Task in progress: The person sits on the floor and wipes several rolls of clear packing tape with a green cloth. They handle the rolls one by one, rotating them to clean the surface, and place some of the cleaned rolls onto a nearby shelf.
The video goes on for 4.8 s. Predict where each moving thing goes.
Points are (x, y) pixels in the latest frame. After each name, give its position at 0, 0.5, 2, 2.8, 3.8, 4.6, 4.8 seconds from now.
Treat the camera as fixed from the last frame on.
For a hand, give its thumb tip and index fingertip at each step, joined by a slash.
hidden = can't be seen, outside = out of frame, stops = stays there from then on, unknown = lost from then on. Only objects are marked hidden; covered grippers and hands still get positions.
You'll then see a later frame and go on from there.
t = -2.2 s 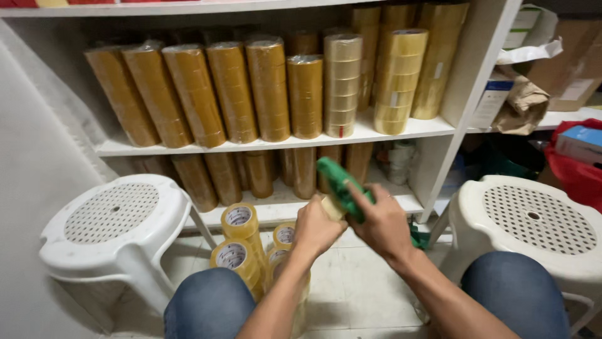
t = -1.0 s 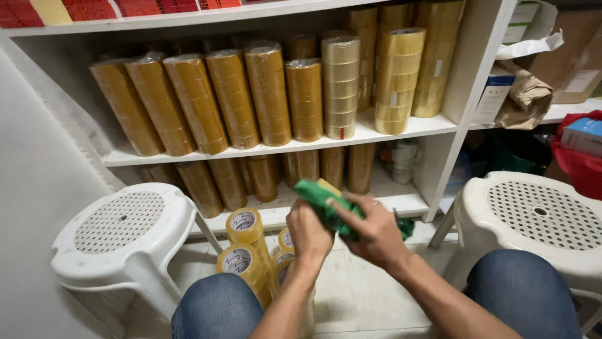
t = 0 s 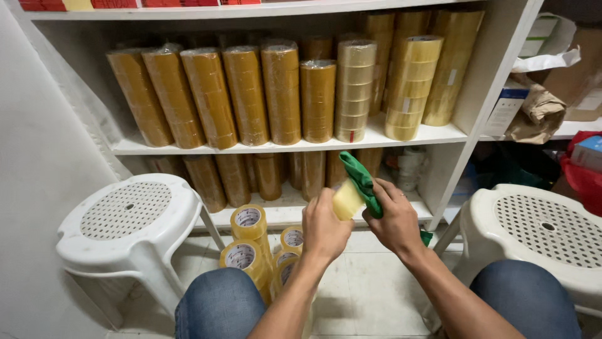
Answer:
green cloth: (362, 182) (363, 184) (360, 187) (353, 188) (345, 193) (335, 201) (361, 183)
right hand: (370, 211)/(368, 181) (367, 213)/(365, 184) (364, 214)/(364, 185) (359, 216)/(361, 189) (357, 222)/(350, 191) (347, 223)/(334, 199) (366, 213)/(369, 172)

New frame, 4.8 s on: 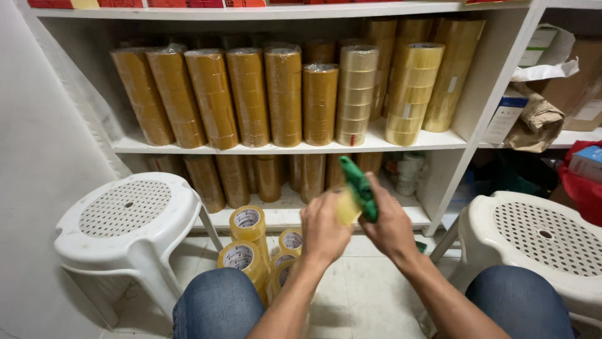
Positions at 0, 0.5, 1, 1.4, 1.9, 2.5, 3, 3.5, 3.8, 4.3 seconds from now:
green cloth: (360, 186) (361, 188) (345, 196) (345, 197) (339, 204) (367, 183) (339, 206) (352, 193) (338, 204) (375, 179)
left hand: (350, 223)/(343, 202) (350, 219)/(341, 197) (344, 224)/(331, 203) (349, 222)/(338, 207) (339, 218)/(335, 209) (357, 225)/(347, 205) (340, 225)/(333, 211) (345, 222)/(337, 207) (341, 222)/(334, 208) (361, 228)/(343, 205)
right hand: (365, 217)/(369, 176) (366, 217)/(364, 184) (353, 224)/(350, 191) (353, 222)/(350, 190) (348, 224)/(343, 197) (370, 213)/(373, 181) (354, 227)/(344, 200) (359, 220)/(358, 190) (354, 225)/(346, 199) (373, 209)/(383, 175)

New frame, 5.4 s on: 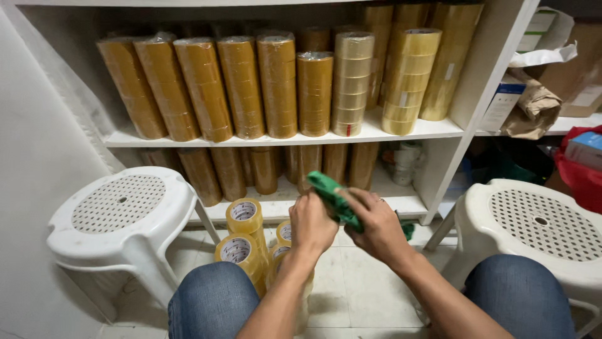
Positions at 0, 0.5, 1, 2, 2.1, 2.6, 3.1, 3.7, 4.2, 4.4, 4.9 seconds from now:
green cloth: (334, 198) (348, 184) (347, 185) (331, 198) (341, 188) (351, 183) (355, 178) (370, 173) (347, 182) (352, 181) (356, 177)
roll of clear packing tape: hidden (339, 203) (338, 204) (320, 205) (328, 204) (339, 203) (337, 197) (352, 199) (336, 203) (339, 200) (344, 200)
left hand: (329, 216)/(325, 204) (339, 217)/(333, 200) (337, 218)/(331, 202) (325, 217)/(316, 201) (327, 221)/(322, 204) (336, 222)/(330, 203) (338, 216)/(329, 196) (357, 224)/(345, 201) (337, 219)/(332, 202) stops
right hand: (349, 224)/(339, 194) (360, 215)/(351, 179) (362, 213)/(350, 181) (347, 224)/(326, 203) (354, 217)/(338, 193) (359, 214)/(350, 185) (355, 211)/(355, 180) (372, 205)/(373, 178) (356, 219)/(347, 187) (360, 216)/(346, 182) (364, 212)/(352, 180)

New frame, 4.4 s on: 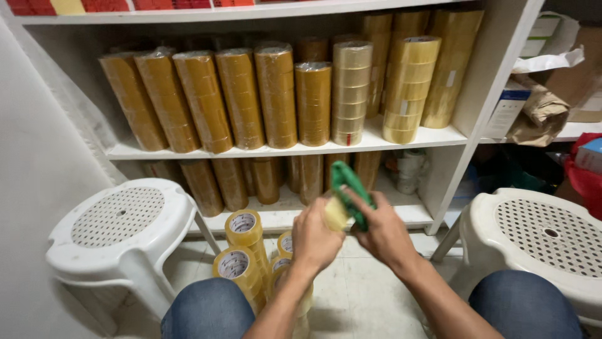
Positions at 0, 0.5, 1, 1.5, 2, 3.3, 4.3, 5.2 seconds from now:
green cloth: (350, 191) (355, 187) (330, 201) (355, 183) (336, 199) (329, 210) (334, 202) (345, 198)
roll of clear packing tape: (337, 212) (342, 211) (340, 210) (339, 209) (327, 216) hidden (326, 220) (335, 219)
left hand: (335, 231)/(331, 210) (337, 232)/(334, 211) (323, 216)/(321, 214) (336, 230)/(330, 213) (327, 224)/(327, 215) (324, 226)/(319, 218) (326, 226)/(322, 220) (334, 235)/(327, 223)
right hand: (359, 228)/(344, 193) (363, 224)/(349, 190) (348, 236)/(325, 204) (358, 221)/(349, 181) (340, 230)/(329, 202) (344, 237)/(323, 214) (340, 235)/(328, 204) (350, 233)/(340, 196)

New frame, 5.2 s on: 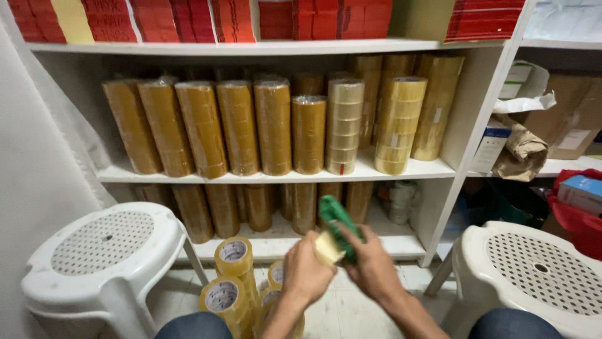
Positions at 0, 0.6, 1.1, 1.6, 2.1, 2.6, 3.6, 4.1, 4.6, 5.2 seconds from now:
green cloth: (340, 226) (411, 239) (424, 235) (393, 233) (344, 235) (340, 238) (352, 237) (362, 232) (361, 227) (327, 251)
roll of clear packing tape: (329, 248) (266, 225) (221, 239) (247, 237) (328, 247) (329, 254) (339, 254) (345, 254) (349, 254) (320, 247)
left hand: (329, 264)/(322, 251) (283, 235)/(267, 225) (238, 243)/(223, 237) (262, 253)/(249, 241) (324, 270)/(320, 241) (322, 273)/(319, 257) (334, 272)/(335, 247) (342, 275)/(338, 253) (354, 277)/(341, 256) (322, 260)/(326, 233)
right hand: (344, 262)/(335, 224) (401, 248)/(411, 214) (414, 246)/(426, 216) (384, 250)/(395, 213) (355, 271)/(347, 225) (355, 275)/(345, 232) (353, 267)/(355, 228) (359, 262)/(361, 231) (364, 259)/(365, 219) (348, 275)/(328, 247)

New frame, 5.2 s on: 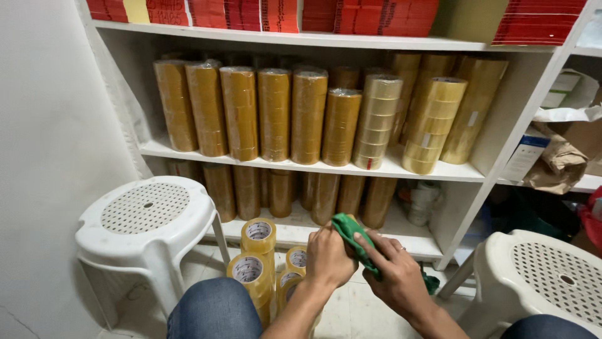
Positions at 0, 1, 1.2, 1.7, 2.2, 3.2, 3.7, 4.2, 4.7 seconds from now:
green cloth: (355, 240) (372, 232) (357, 244) (378, 227) (391, 260) (348, 235) (354, 238) (356, 242) (359, 245)
roll of clear packing tape: (347, 235) (363, 245) (363, 245) (365, 242) (368, 236) (340, 250) (342, 249) (342, 241) (349, 233)
left hand: (348, 248)/(355, 223) (353, 262)/(354, 246) (344, 255)/(346, 242) (358, 258)/(355, 244) (375, 261)/(362, 242) (320, 215)/(333, 240) (328, 216)/(340, 244) (327, 216)/(339, 243) (331, 213)/(348, 237)
right hand: (372, 265)/(357, 236) (374, 260)/(374, 223) (368, 273)/(360, 237) (374, 256)/(379, 221) (376, 240)/(375, 230) (351, 262)/(350, 229) (360, 267)/(355, 231) (362, 275)/(357, 240) (364, 275)/(358, 243)

